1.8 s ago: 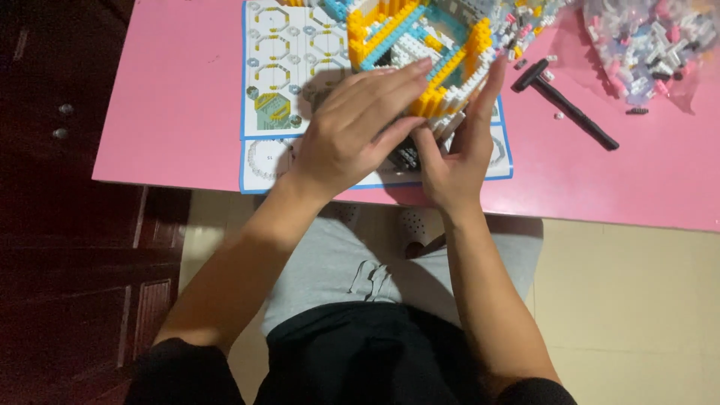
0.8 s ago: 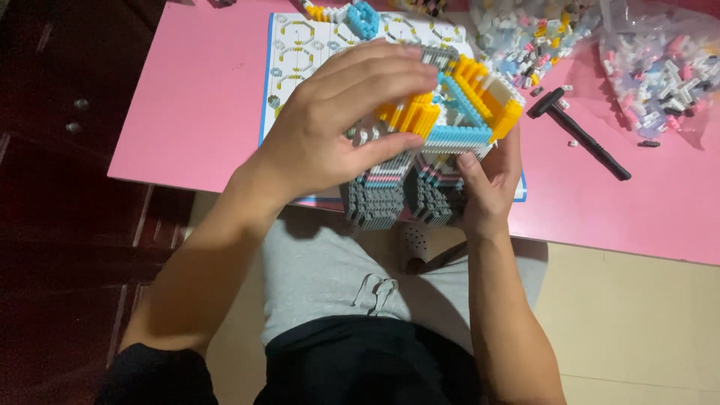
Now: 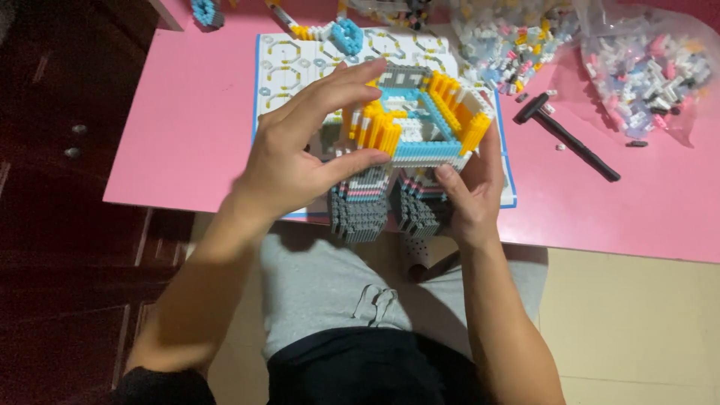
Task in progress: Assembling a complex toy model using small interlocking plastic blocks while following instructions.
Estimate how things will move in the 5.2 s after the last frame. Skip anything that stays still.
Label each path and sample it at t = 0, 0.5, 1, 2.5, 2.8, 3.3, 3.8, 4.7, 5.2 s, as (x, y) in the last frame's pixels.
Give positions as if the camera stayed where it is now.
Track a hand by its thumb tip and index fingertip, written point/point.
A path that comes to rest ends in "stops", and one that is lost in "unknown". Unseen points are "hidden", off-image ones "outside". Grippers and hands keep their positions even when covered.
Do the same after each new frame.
multicolored block model: (405, 146) (416, 136) (404, 130) (403, 135) (403, 135) (402, 144) (413, 159) (409, 118) (407, 92)
left hand: (385, 160)/(377, 96) (377, 176)/(366, 139) (364, 171)/(351, 134) (364, 182)/(344, 150) (324, 152)/(318, 97) (329, 178)/(336, 112) (335, 211)/(346, 121) (316, 106)/(360, 74) (325, 86)/(350, 77)
right hand: (436, 175)/(474, 109) (437, 185)/(499, 107) (423, 177)/(484, 116) (435, 190)/(464, 152) (495, 168)/(470, 122) (443, 229)/(450, 143) (451, 239)/(480, 156) (456, 135)/(450, 102) (459, 106)/(454, 79)

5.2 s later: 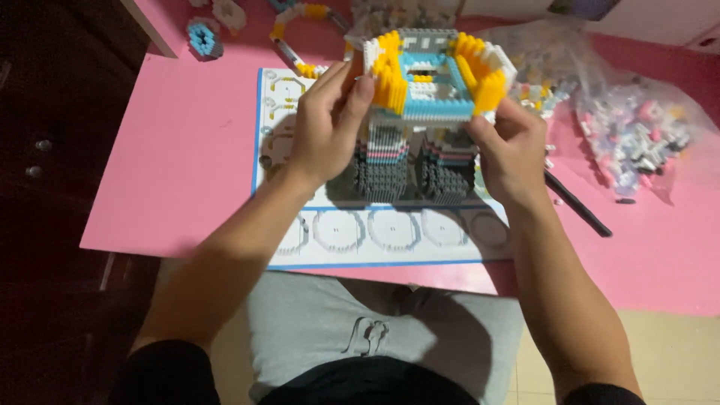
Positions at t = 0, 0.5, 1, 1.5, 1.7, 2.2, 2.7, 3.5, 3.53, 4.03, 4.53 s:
multicolored block model: (428, 107) (427, 98) (430, 109) (421, 113) (420, 113) (422, 120) (421, 117) (425, 118) (425, 118) (421, 114) (416, 117)
left hand: (371, 86)/(383, 86) (366, 112)/(368, 54) (364, 133)/(365, 62) (361, 128)/(364, 63) (363, 143)/(362, 63) (359, 151)/(362, 70) (349, 134)/(355, 66) (352, 146)/(359, 67) (352, 146)/(358, 67) (354, 105)/(368, 73) (355, 93)/(375, 76)
right hand: (474, 122)/(468, 100) (460, 157)/(474, 120) (444, 158)/(464, 100) (447, 163)/(466, 122) (451, 161)/(465, 116) (450, 164)/(467, 129) (445, 160)/(465, 135) (445, 162)/(460, 131) (445, 163)/(460, 132) (455, 168)/(466, 130) (462, 155)/(466, 129)

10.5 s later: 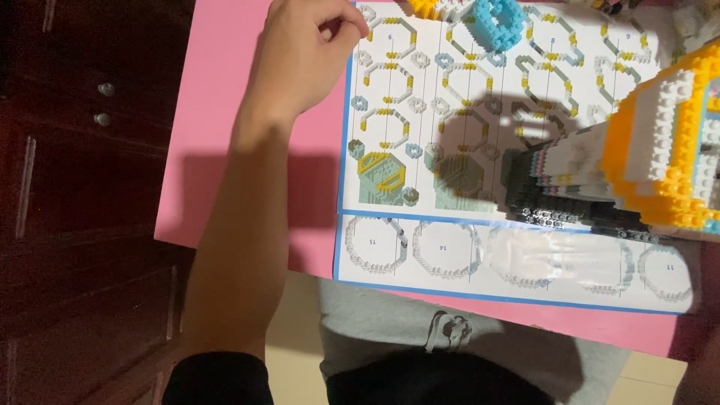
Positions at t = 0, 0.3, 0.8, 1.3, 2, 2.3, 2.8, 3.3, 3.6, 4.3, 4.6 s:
left hand: (349, 31)/(364, 37) (357, 19)/(369, 22) (342, 4)/(364, 4) (320, 12)/(343, 13) (340, 4)/(356, 5) (363, 13)/(385, 10) (378, 17)/(398, 13) (382, 16)/(404, 11) stops
right hand: (653, 168)/(710, 70) (622, 177)/(680, 77) (647, 234)/outside (688, 294)/(685, 287) (710, 296)/(710, 287) (710, 298)/(711, 289) (709, 291)/(708, 285) (715, 288)/(714, 281) (719, 290)/(716, 281) (718, 284)/(714, 276) (714, 284)/(713, 277)

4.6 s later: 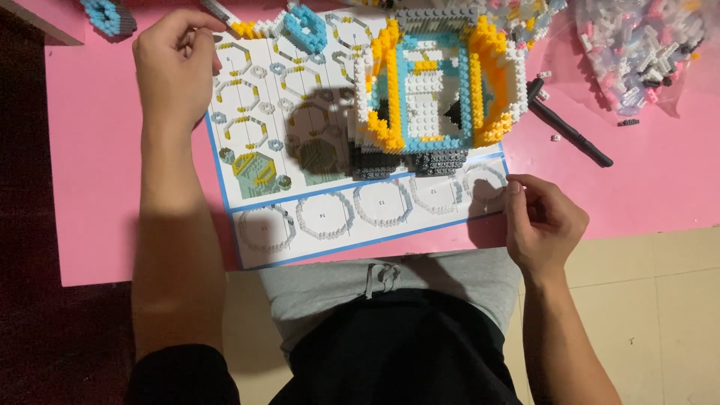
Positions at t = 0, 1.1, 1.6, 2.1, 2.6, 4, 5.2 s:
small yellow block: hidden hidden hidden hidden (371, 116) (381, 130) (393, 117)
small yellow block: hidden hidden hidden hidden (379, 119) (390, 137) (399, 123)
left hand: (203, 37)/(222, 30) (203, 33)/(221, 27) (214, 21)/(212, 11) (381, 136)/(383, 108) (380, 129)/(372, 114) (378, 133)/(379, 116) (377, 119)/(361, 103)
right hand: (514, 184)/(513, 180) (517, 184)/(515, 179) (523, 197)/(523, 192) (406, 151)/(408, 124) (392, 134)/(388, 122) (392, 149)/(393, 130) (392, 135)/(397, 122)

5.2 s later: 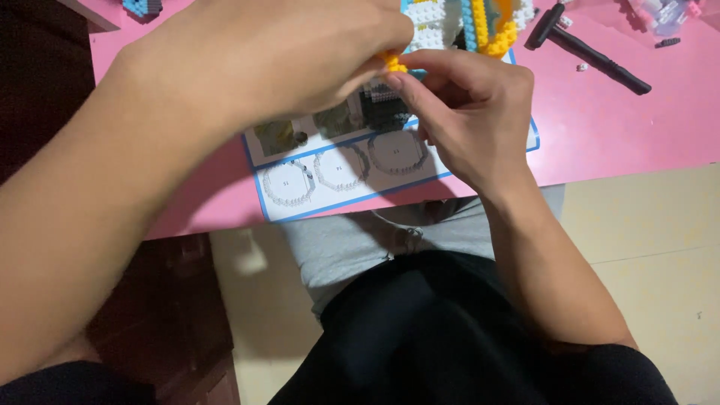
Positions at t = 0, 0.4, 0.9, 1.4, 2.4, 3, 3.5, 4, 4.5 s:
small yellow block: (391, 62) (394, 65) (393, 64) (386, 131) (352, 189) (367, 207) (351, 220) (284, 179) (298, 179)
small yellow block: (398, 68) (400, 69) (399, 69) (396, 133) (364, 188) (379, 207) (378, 213) (397, 192) (414, 183)
left hand: (376, 64)/(360, 51) (315, 89)/(342, 63) (319, 81)/(350, 58) (381, 142)/(388, 103) (349, 197)/(357, 192) (364, 216)/(370, 212) (350, 229)/(353, 229) (290, 183)/(289, 185) (303, 188)/(293, 182)
right hand: (392, 79)/(396, 66) (398, 80)/(400, 63) (398, 82)/(399, 69) (419, 141)/(404, 124) (366, 192)/(368, 201) (381, 208)/(378, 220) (386, 209)/(379, 216) (396, 198)/(393, 189) (414, 193)/(413, 180)

